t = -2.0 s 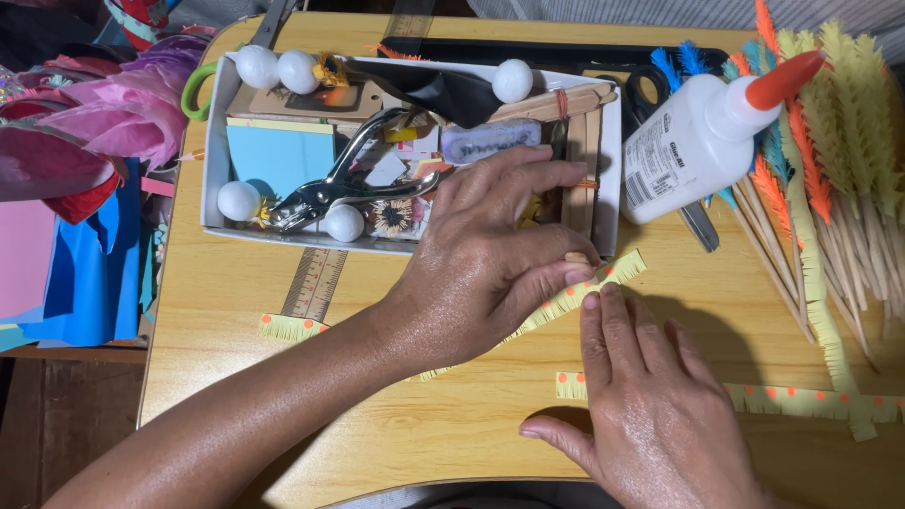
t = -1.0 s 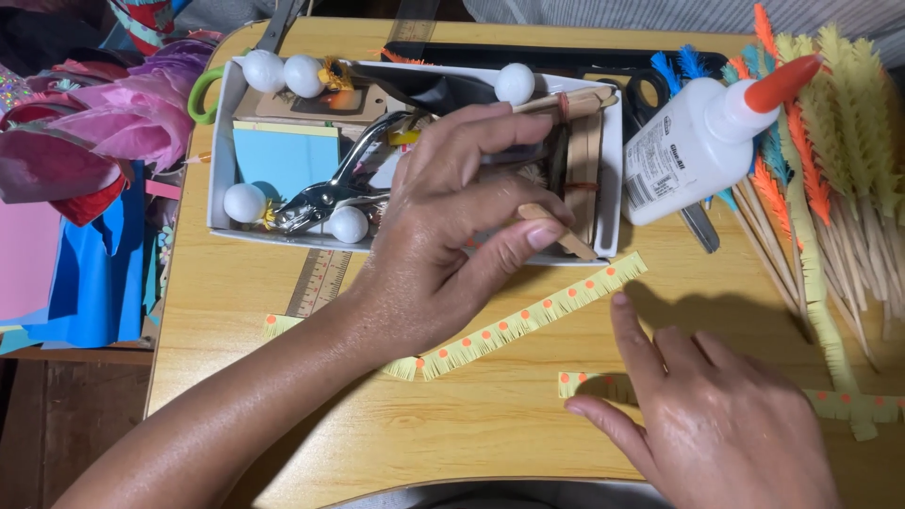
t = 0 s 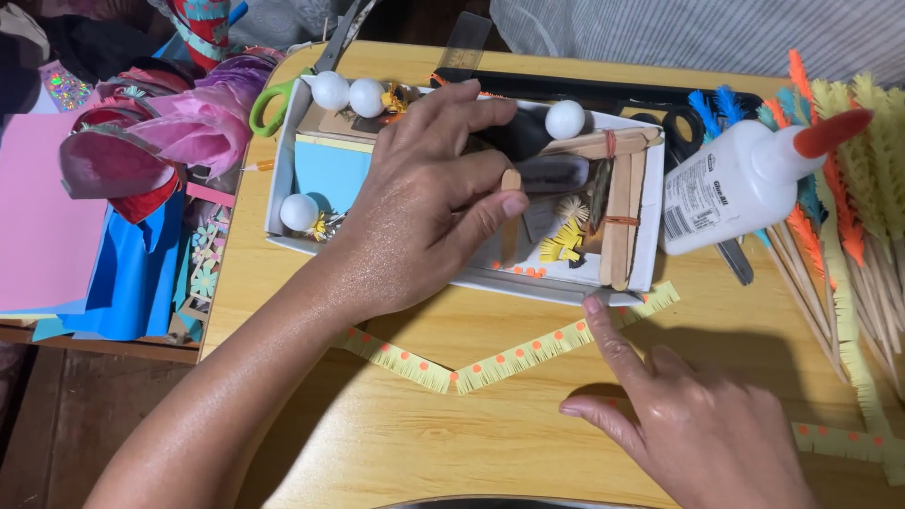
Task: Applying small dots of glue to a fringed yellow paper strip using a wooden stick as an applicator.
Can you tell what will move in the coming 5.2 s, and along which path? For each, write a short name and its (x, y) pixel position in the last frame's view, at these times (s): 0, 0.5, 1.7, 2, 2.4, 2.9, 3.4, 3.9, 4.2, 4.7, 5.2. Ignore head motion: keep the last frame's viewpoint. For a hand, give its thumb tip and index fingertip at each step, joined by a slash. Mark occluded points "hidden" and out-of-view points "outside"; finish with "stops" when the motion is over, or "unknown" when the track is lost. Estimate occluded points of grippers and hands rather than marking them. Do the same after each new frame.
wooden popsicle stick: (509, 216) (502, 215) (772, 260) (780, 264) (773, 265) (781, 263) (647, 217) (349, 149) (345, 152) (349, 154) (302, 202)
left hand: (520, 199)/(504, 208) (518, 200)/(499, 202) (785, 272)/(739, 259) (787, 276)/(738, 263) (774, 273)/(737, 263) (785, 274)/(743, 264) (637, 210)/(626, 223) (325, 153)/(295, 169) (323, 163)/(314, 164) (339, 164)/(326, 164) (393, 451)/(395, 402)
right hand: (569, 406)/(592, 300) (567, 406)/(595, 301) (619, 419)/(683, 308) (622, 419)/(684, 309) (621, 417)/(688, 305) (626, 405)/(684, 300) (649, 390)/(708, 290) (697, 311)/(732, 272) (709, 304)/(736, 258) (525, 495)/(521, 411) outside/(462, 394)

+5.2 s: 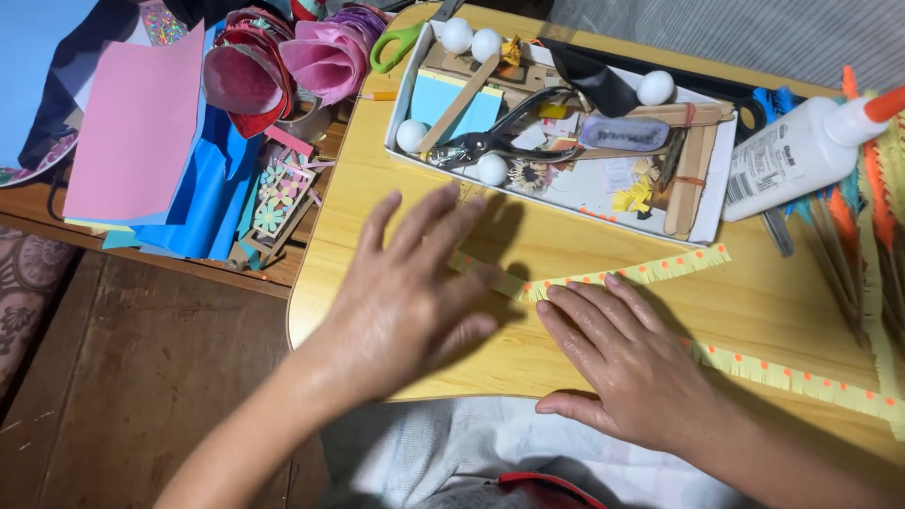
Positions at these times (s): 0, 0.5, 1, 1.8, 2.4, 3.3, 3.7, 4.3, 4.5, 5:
wooden popsicle stick: (460, 105) (460, 105) (460, 105) (474, 65) (582, 144) (548, 226) (552, 230) (550, 238) stops
left hand: (498, 324)/(501, 286) (532, 385)/(511, 293) (475, 278)/(458, 232) (447, 103)/(442, 99) (600, 143)/(578, 121) (574, 210)/(556, 234) (575, 216)/(566, 236) (574, 225)/(561, 244) stops
right hand: (532, 410)/(540, 306) (516, 406)/(537, 301) (507, 410)/(535, 297) (504, 424)/(531, 297) (499, 407)/(524, 319) (497, 410)/(515, 319) stops

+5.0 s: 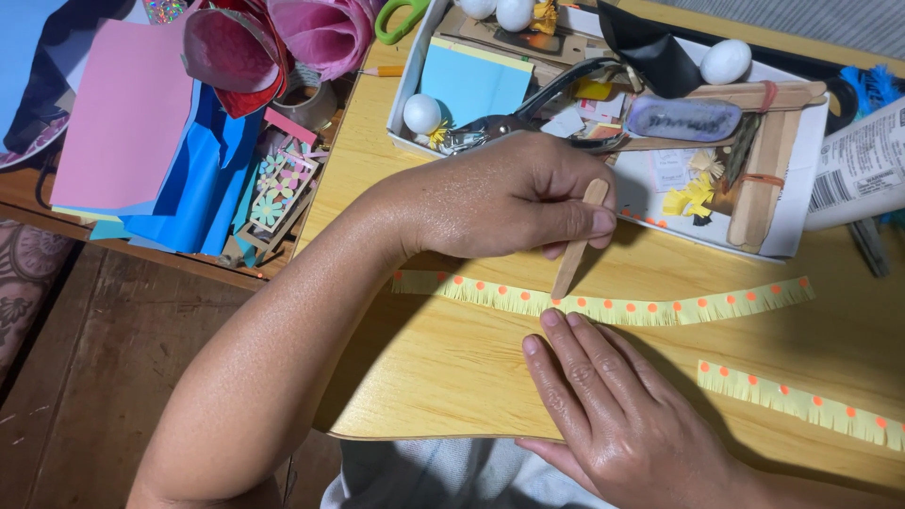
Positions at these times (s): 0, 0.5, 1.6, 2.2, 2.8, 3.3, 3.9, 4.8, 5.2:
wooden popsicle stick: (580, 239) (579, 237) (557, 239) (555, 237) (546, 224) (535, 212) (531, 168) (408, 209) (415, 220)
left hand: (615, 223)/(588, 249) (615, 219)/(589, 245) (586, 224)/(570, 246) (588, 222)/(557, 241) (577, 209)/(559, 230) (589, 196)/(532, 211) (576, 135)/(558, 166) (427, 154)/(440, 195) (441, 175)/(452, 215)
right hand: (509, 443)/(532, 342) (509, 444)/(525, 346) (511, 442)/(517, 343) (510, 443)/(515, 344) (512, 445)/(515, 345) (512, 443)/(508, 345) (508, 444)/(497, 359) (445, 443)/(413, 346) (446, 445)/(409, 347)

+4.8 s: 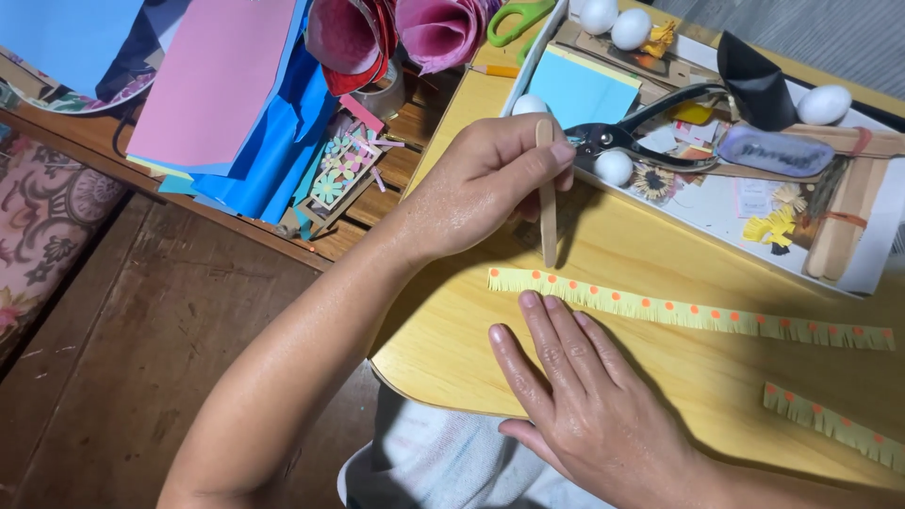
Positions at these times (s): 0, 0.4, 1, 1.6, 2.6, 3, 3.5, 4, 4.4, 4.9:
wooden popsicle stick: (547, 194) (549, 207) (553, 214) (544, 210) (543, 208) (545, 211) (538, 201) (541, 205) stops
left hand: (569, 147)/(563, 187) (574, 168)/(568, 208) (578, 179)/(563, 215) (574, 172)/(555, 213) (569, 172)/(552, 211) (573, 174)/(559, 213) (565, 162)/(554, 204) (569, 168)/(552, 207) (569, 171)/(552, 210) (569, 174)/(552, 215)

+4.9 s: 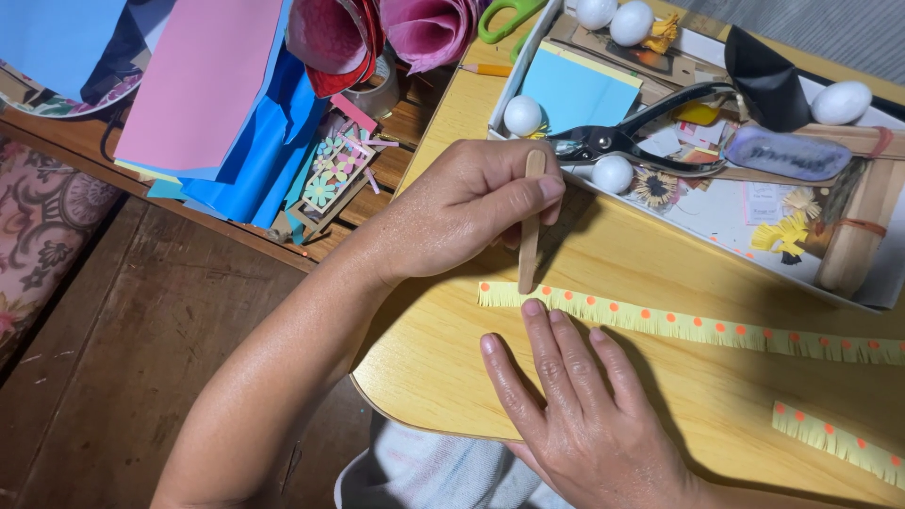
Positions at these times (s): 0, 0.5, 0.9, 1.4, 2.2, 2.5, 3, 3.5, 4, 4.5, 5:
wooden popsicle stick: (532, 222) (527, 227) (528, 229) (528, 227) (657, 155) (665, 179) stops
fringed yellow paper strip with orange dots: (686, 327) (686, 327) (686, 327) (686, 327) (686, 327) (686, 327) (680, 324) (627, 312) (672, 330) stops
left hand: (561, 183)/(544, 226) (559, 189)/(540, 229) (559, 194)/(541, 232) (559, 190)/(541, 229) (595, 157)/(612, 150) (597, 181)/(588, 178) (469, 313)/(478, 293) (514, 295)/(524, 276) (517, 263)/(527, 245) (523, 400)/(490, 330) (577, 461)/(531, 351)
right hand: (509, 433)/(488, 339) (512, 398)/(497, 339) (509, 402)/(496, 340) (507, 405)/(496, 339) (485, 452)/(479, 378) (495, 454)/(525, 399) (562, 364)/(553, 344) (641, 318)/(639, 290) outside outside (842, 473)/(904, 373)

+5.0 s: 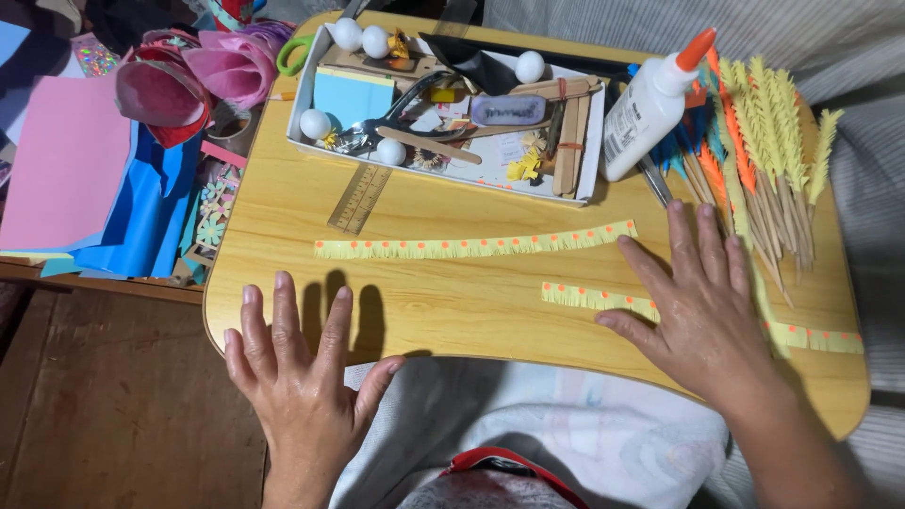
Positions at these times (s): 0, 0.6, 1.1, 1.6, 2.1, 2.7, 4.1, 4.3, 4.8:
wooden popsicle stick: (428, 144) (428, 144) (446, 152) (541, 160) (565, 231) (566, 241) (585, 239) (584, 240) (597, 228)
left hand: (402, 359)/(344, 289) (373, 233)/(365, 196) (436, 157)/(437, 149) (527, 158)/(522, 166) (568, 238)/(561, 222) (556, 243)/(549, 243) (554, 250)/(549, 250) (554, 252)/(547, 250) (573, 235)/(586, 227)
right hand: (603, 319)/(625, 240) (627, 360)/(672, 268) (572, 369)/(616, 272) (533, 373)/(576, 274) (530, 369)/(573, 271) (530, 369)/(573, 274) (537, 355)/(591, 272) stops

